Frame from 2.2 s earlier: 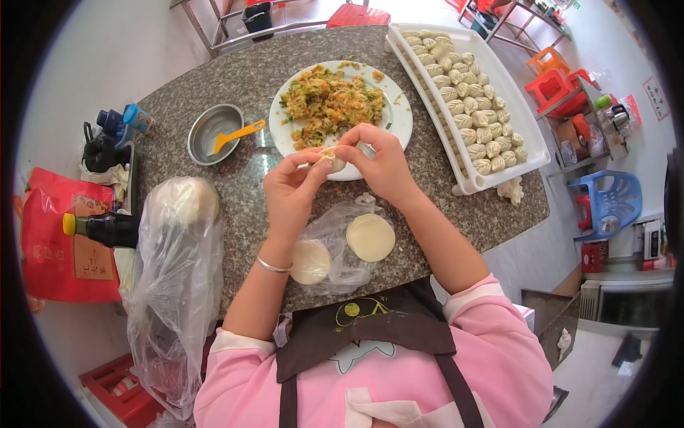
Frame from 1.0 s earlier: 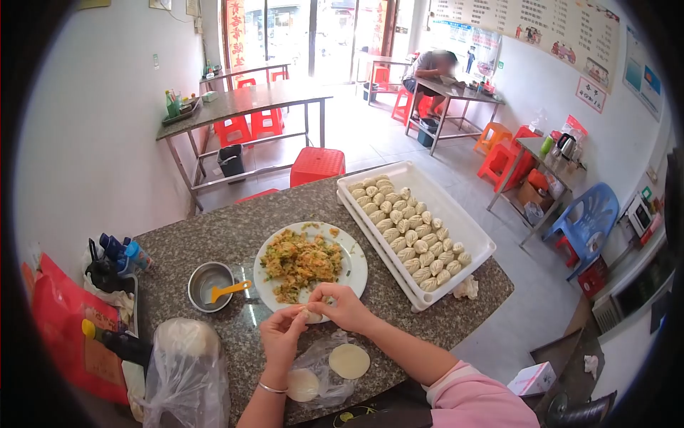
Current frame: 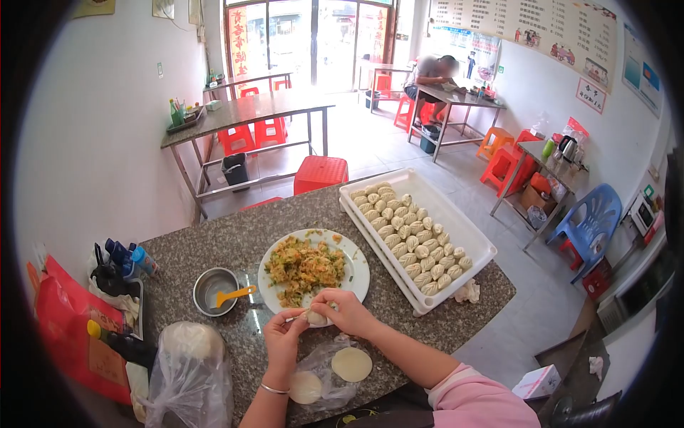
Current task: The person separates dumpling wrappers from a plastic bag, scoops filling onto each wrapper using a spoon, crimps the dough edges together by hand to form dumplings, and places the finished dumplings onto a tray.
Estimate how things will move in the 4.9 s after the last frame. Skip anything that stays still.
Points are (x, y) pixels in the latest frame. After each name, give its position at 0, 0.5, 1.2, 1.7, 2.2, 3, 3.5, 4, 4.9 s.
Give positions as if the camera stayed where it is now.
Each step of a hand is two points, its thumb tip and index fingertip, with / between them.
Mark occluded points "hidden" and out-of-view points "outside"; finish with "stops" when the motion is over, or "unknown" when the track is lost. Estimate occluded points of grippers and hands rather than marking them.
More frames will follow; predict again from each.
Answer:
pleated dumpling: (316, 318) (317, 318) (313, 320) (312, 322) (313, 316) (403, 185) (397, 194) stops
left hand: (305, 317)/(303, 311) (304, 316)/(305, 311) (303, 317)/(302, 315) (303, 317)/(302, 312) (300, 315)/(311, 308) (309, 317)/(315, 314) (320, 325)/(323, 326) (349, 387)/(358, 369) (340, 377)/(334, 364)
right hand: (315, 307)/(316, 304) (312, 312)/(314, 307) (311, 310)/(313, 307) (309, 315)/(312, 310) (320, 303)/(317, 298) (396, 184)/(406, 185) (379, 196)/(384, 186) (371, 364)/(365, 357) (358, 359)/(357, 353)

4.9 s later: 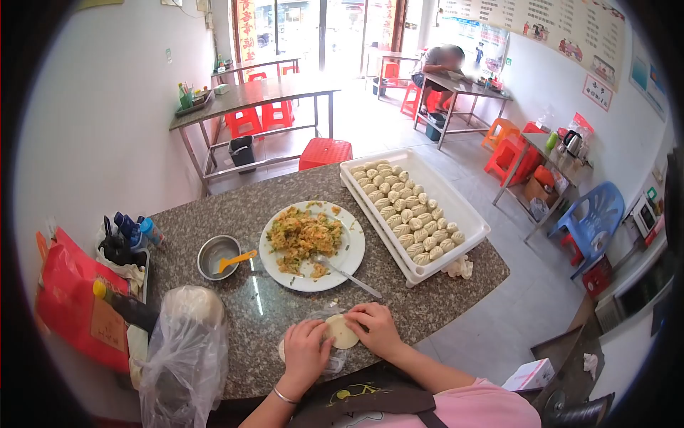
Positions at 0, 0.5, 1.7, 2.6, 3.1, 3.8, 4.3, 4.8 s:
round dumpling wrapper: hidden hidden (339, 329) (337, 328) (338, 321) (337, 320) (338, 316) (343, 314)
round dumpling wrapper: (342, 331) (342, 331) (342, 329) (339, 328) (342, 322) (343, 319) (345, 314) (353, 313)
right hand: (350, 324)/(349, 318) (343, 326)/(338, 319) (346, 342)/(349, 334) (346, 345)/(346, 337) (344, 339)/(347, 333) (347, 326)/(350, 323) (349, 322)/(350, 318) (354, 310)/(352, 310)

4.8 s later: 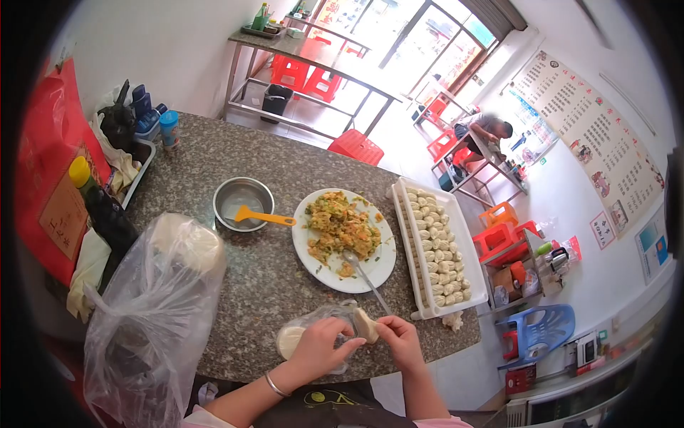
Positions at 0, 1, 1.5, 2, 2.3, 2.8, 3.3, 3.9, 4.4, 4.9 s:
round dumpling wrapper: (364, 325) (396, 324) (366, 328) (367, 328) (365, 329) (364, 329) (363, 325) (408, 320) (370, 332) (368, 333)
round dumpling wrapper: (367, 325) (395, 323) (361, 326) (360, 326) (358, 326) (357, 326) (356, 322) (405, 319) (362, 330) (365, 332)
curled dumpling wrapper: (362, 326) (391, 324) (357, 326) (356, 326) (354, 326) (352, 326) (351, 322) (334, 334) (343, 354) (343, 354)
left hand: (361, 344)/(347, 338) (337, 334)/(330, 327) (364, 339)/(362, 334) (361, 339)/(363, 332) (361, 339)/(363, 329) (364, 339)/(358, 326) (362, 329)/(356, 316) (341, 335)/(342, 317) (368, 341)/(364, 335) (358, 338)/(361, 337)
right hand: (379, 326)/(374, 324) (406, 323)/(404, 319) (378, 333)/(372, 323) (371, 344)/(375, 320) (373, 343)/(379, 315) (376, 334)/(377, 310) (371, 337)/(371, 330) (423, 315)/(410, 311) (378, 333)/(370, 333) (381, 334)/(372, 335)

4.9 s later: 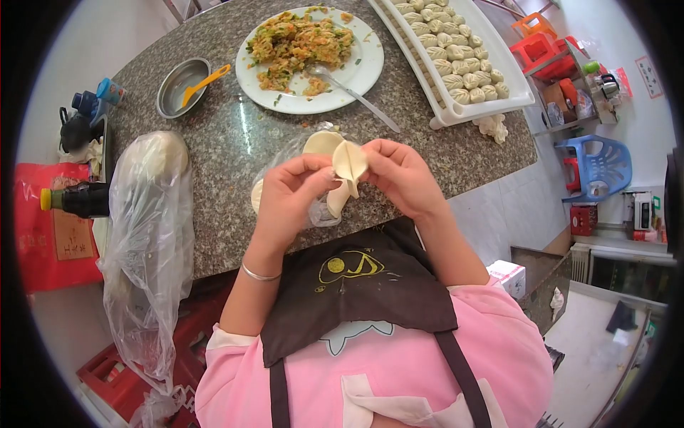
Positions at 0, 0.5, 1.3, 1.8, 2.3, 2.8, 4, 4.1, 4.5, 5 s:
metal spoon: (354, 95) (354, 95) (322, 81) (314, 128) (334, 108) (319, 119) (332, 102) (333, 90) (323, 85) hidden
round dumpling wrapper: (344, 160) (265, 159) (272, 139) (285, 119) (278, 129) (285, 121) (271, 129) (278, 114) (280, 66) (276, 73)
round dumpling wrapper: (357, 160) (382, 156) (345, 166) stops
left hand: (328, 172)/(336, 169) (227, 149)/(254, 130) (240, 133)/(262, 123) (251, 106)/(279, 101) (246, 115)/(275, 108) (252, 114)/(279, 107) (244, 123)/(263, 111) (256, 115)/(265, 97) (285, 80)/(268, 44) (278, 79)/(267, 58)
right hand: (364, 157)/(355, 162) (392, 143)/(386, 147) (345, 90)/(336, 80) (344, 155)/(331, 136) (362, 135)/(353, 117) (354, 143)/(344, 125) (360, 130)/(351, 113) (362, 115)/(355, 101) (306, 66)/(303, 59) (301, 70)/(297, 66)

